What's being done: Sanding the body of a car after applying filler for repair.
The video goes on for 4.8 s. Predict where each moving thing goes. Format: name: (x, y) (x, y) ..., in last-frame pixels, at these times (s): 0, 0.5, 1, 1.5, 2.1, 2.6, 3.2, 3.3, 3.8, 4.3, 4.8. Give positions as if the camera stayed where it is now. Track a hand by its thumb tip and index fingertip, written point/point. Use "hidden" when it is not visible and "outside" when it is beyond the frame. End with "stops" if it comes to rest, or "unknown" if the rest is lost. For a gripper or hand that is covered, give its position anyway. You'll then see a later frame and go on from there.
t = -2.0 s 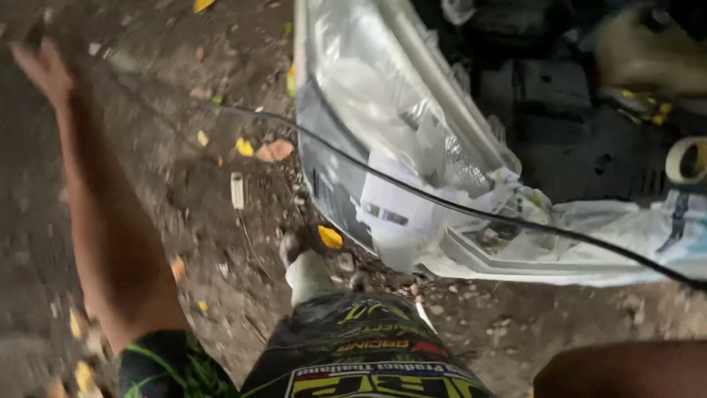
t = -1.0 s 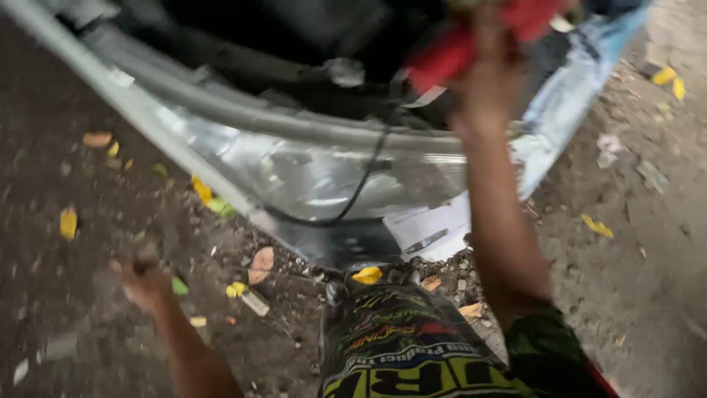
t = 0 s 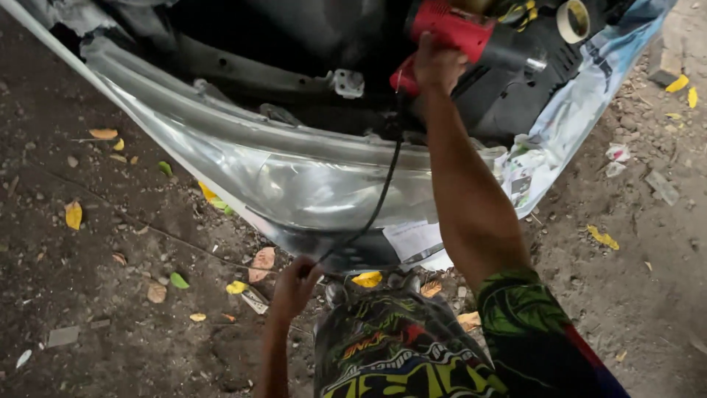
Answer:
red corded heat gun: (453, 35) (489, 34) (507, 53) (480, 66) (483, 56) (484, 59) (484, 59) (484, 59) (492, 56) (500, 54) (509, 51)
left hand: (317, 269)/(313, 269) (297, 279)/(295, 275) (172, 171)/(172, 182) (160, 101)/(156, 110) (191, 125)/(176, 104) (312, 183)/(297, 170) (504, 263)/(499, 254) (501, 280)/(497, 272) (539, 318)/(529, 312) (522, 330)/(504, 324) (504, 313)/(489, 311)
right hand: (420, 34)/(460, 55) outside/(490, 2) (509, 58)/(499, 55) (453, 82)/(449, 103) (454, 78)/(466, 112) (509, 131)/(509, 130) (546, 189)/(538, 180) (555, 212)/(545, 205) (610, 287)/(596, 280) (592, 116)/(588, 92) (509, 62)/(500, 26)

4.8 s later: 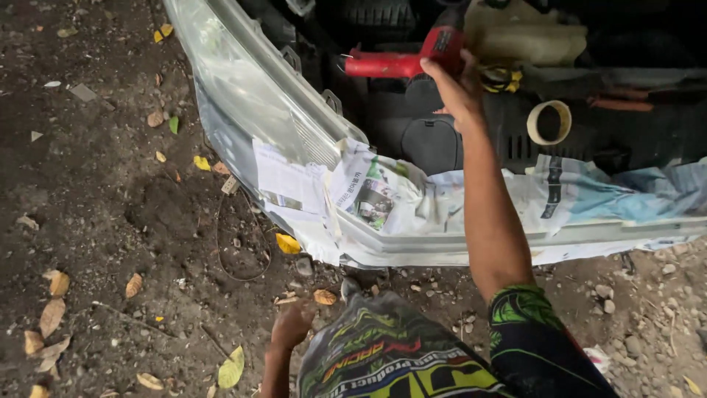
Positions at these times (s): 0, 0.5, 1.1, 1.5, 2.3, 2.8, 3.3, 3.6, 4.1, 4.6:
left hand: (312, 309)/(307, 301) (317, 304)/(312, 296) (357, 368)/(364, 367) (419, 391)/(423, 385) (638, 374)/(629, 371) (706, 300)/(702, 296) outside outside outside outside
right hand: (427, 64)/(462, 49) (450, 54)/(480, 47) (410, 347)/(418, 324) outside/(496, 370) outside outside outside outside outside outside

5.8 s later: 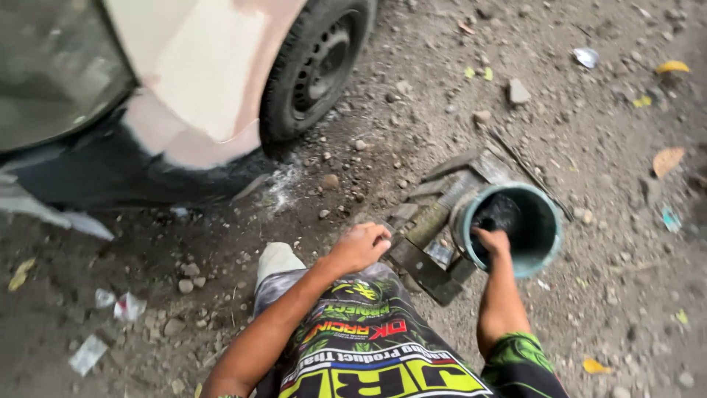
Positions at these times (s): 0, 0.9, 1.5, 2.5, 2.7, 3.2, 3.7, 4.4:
left hand: (387, 246)/(387, 239) (447, 253)/(444, 246) (423, 247)/(421, 240) (439, 252)/(436, 246) (435, 251)/(433, 246) (449, 245)/(448, 241) (486, 239)/(504, 218) (479, 223)/(490, 214)
right hand: (473, 234)/(490, 239) (527, 245)/(542, 248) (465, 234)/(466, 221) (470, 235)/(475, 235) (472, 231)/(480, 229) (483, 237)/(484, 231) (503, 253)/(507, 231) (480, 235)/(483, 235)

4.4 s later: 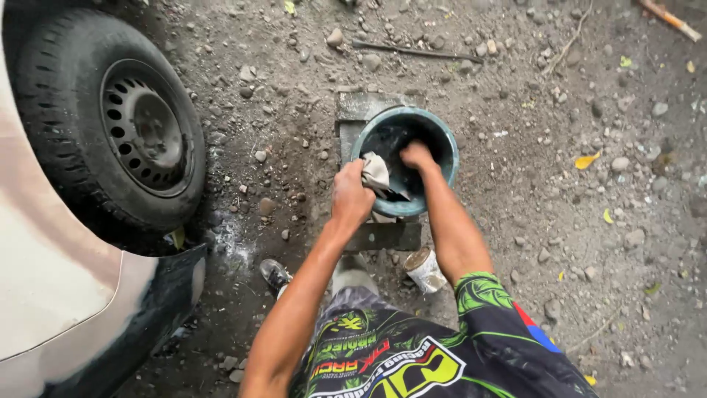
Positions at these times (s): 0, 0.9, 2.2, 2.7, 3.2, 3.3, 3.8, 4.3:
light grey rag: (377, 174) (389, 182) (388, 179) (411, 170) (405, 178) stops
dark sanding block: hidden (409, 137) hidden (421, 137) (451, 169) (445, 164) (434, 171) (420, 180)
left hand: (361, 182)/(365, 165) (384, 204)/(383, 179) (393, 198)/(383, 178) (414, 191)/(395, 160) (401, 142)/(399, 144) (402, 143)/(398, 150) (435, 173)/(429, 145) (410, 164)/(398, 141)
right hand: (403, 152)/(406, 148) (399, 144)/(407, 135) (411, 148)/(417, 146) (432, 137)/(430, 129) (448, 124)/(435, 135) (456, 115)/(443, 127) (461, 128)/(441, 126) (441, 147)/(421, 138)

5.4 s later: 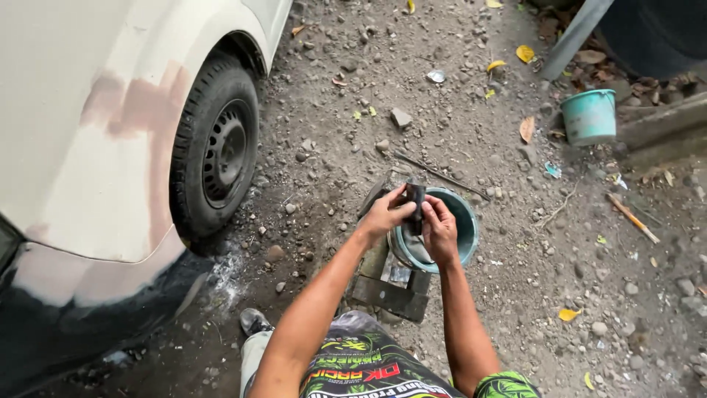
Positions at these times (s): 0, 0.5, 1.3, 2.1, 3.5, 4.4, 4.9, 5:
black sandpaper sheet: (415, 206) (426, 219) (235, 173) (74, 120) (115, 182) (144, 99) (135, 129) (143, 94)
left hand: (410, 201)/(411, 187) (429, 214)/(431, 201) (152, 151)/(147, 143) outside outside outside unknown
right hand: (425, 205)/(421, 196) (437, 216)/(435, 206) (232, 164)/(231, 154) (67, 94)/(80, 83) (115, 195)/(108, 126) (134, 99)/(151, 93) (126, 114)/(141, 109) (135, 86)/(149, 85)

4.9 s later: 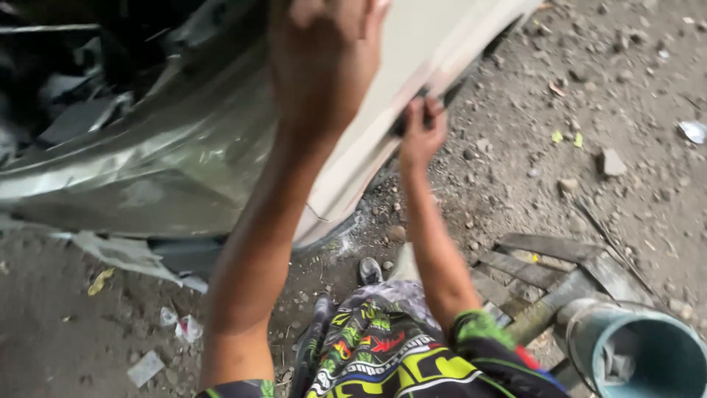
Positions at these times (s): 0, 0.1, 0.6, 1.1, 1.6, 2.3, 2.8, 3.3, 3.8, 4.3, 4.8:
black sandpaper sheet: (411, 113) (437, 78) (421, 102) (439, 81) (417, 101) (662, 336) (637, 284) (603, 214) (429, 90) (422, 93) (432, 90)
right hand: (417, 98)/(425, 93) (438, 70)/(445, 68) (432, 80)/(439, 76) (436, 76)/(445, 72) (434, 74)/(440, 73) (669, 333)/(673, 346) (599, 320)/(616, 327) (585, 221)/(602, 211) (441, 75)/(451, 66) (440, 72)/(448, 69) (443, 70)/(454, 68)

